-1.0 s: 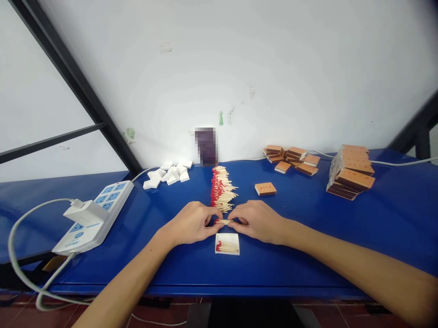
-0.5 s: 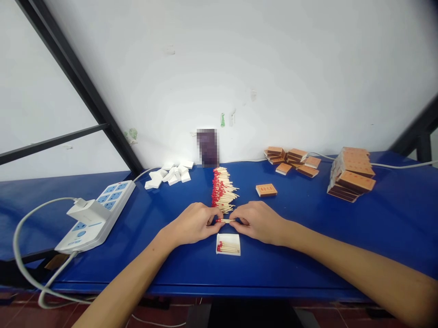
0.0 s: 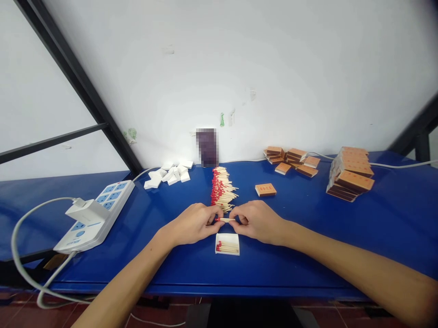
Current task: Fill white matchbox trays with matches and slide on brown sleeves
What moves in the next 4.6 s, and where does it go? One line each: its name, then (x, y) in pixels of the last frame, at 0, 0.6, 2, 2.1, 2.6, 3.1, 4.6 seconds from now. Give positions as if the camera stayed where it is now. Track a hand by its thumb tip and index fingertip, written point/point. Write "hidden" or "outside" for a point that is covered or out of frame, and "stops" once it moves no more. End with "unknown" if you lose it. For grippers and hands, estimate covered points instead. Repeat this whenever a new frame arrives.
white matchbox tray: (227, 244) (227, 244) (225, 243) (225, 243) (225, 238) (228, 230) (229, 235)
small bunch of red-tipped matches: (226, 220) (228, 243) hidden hidden hidden hidden hidden
left hand: (222, 224)/(219, 226) (221, 249)/(221, 246) (221, 237)/(214, 235) (221, 238)/(214, 231) (222, 234)/(211, 234) (226, 241)/(218, 228) (216, 215)/(217, 216)
right hand: (233, 222)/(234, 227) (236, 248)/(237, 250) (239, 230)/(244, 236) (237, 234)/(239, 237) (234, 247)/(231, 238) (236, 235)/(232, 231) (234, 214)/(229, 211)

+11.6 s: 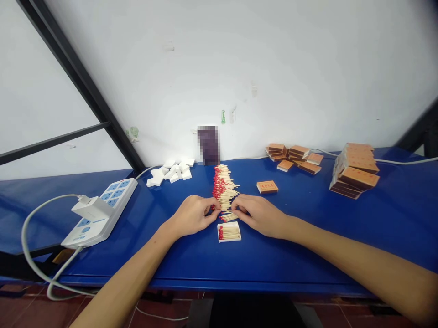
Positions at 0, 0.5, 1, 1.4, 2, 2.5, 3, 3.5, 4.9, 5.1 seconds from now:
left hand: (217, 211)/(220, 212) (219, 215)/(222, 215) (217, 212)/(220, 212) (217, 213)/(219, 215) (218, 213)/(219, 216) (224, 216)/(224, 216) (227, 219)/(224, 218) (226, 221)/(224, 217) (223, 218)/(223, 217) (222, 217)/(223, 217)
right hand: (236, 210)/(236, 215) (235, 210)/(234, 214) (236, 214)/(236, 217) (237, 214)/(239, 218) (240, 221)/(239, 220) (236, 219)/(238, 219) (235, 218)/(234, 217) stops

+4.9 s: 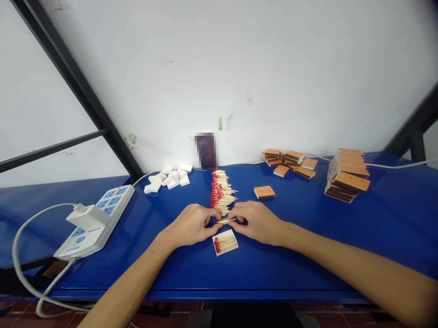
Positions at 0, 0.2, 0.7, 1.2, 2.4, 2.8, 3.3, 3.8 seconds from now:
small bunch of red-tipped matches: (224, 221) (225, 221) (225, 221) (226, 220) (227, 219) (227, 219) (226, 230) (227, 237)
left hand: (221, 225)/(221, 224) (220, 224)/(221, 223) (220, 224)/(221, 224) (221, 224)/(220, 225) (224, 223)/(218, 220) (223, 223)/(218, 219) (221, 233)/(214, 235) (227, 247)/(219, 245)
right hand: (230, 222)/(231, 225) (233, 222)/(232, 224) (232, 223)/(229, 223) (232, 223)/(228, 222) (232, 221)/(235, 224) (231, 220)/(235, 224) (232, 231)/(234, 234) (236, 237)/(235, 240)

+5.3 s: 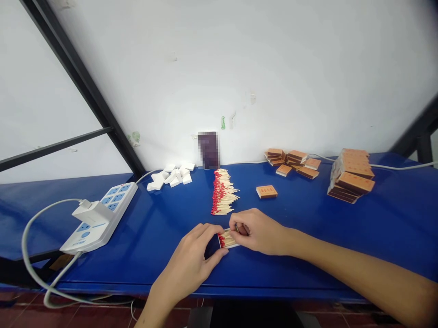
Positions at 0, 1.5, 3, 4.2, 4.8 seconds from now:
left hand: (225, 248)/(227, 237) (226, 248)/(230, 234) (211, 217)/(210, 225) (210, 213)/(211, 215) (213, 223)/(215, 225)
right hand: (236, 235)/(239, 237) (237, 237)/(237, 237) (236, 213)/(237, 213) (239, 219)/(238, 221) (235, 220)/(231, 220)

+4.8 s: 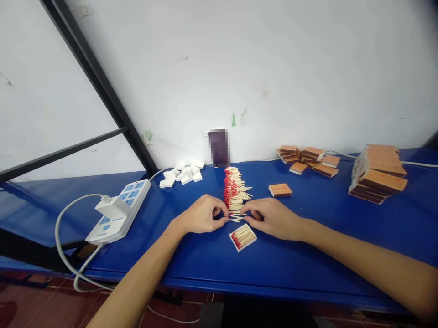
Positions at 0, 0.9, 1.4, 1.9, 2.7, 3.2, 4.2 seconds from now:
left hand: (224, 221)/(226, 223) (220, 217)/(220, 218) (228, 220)/(216, 218) (226, 215)/(220, 218) (227, 220)/(220, 220) (220, 214)/(220, 216) (224, 215)/(226, 218)

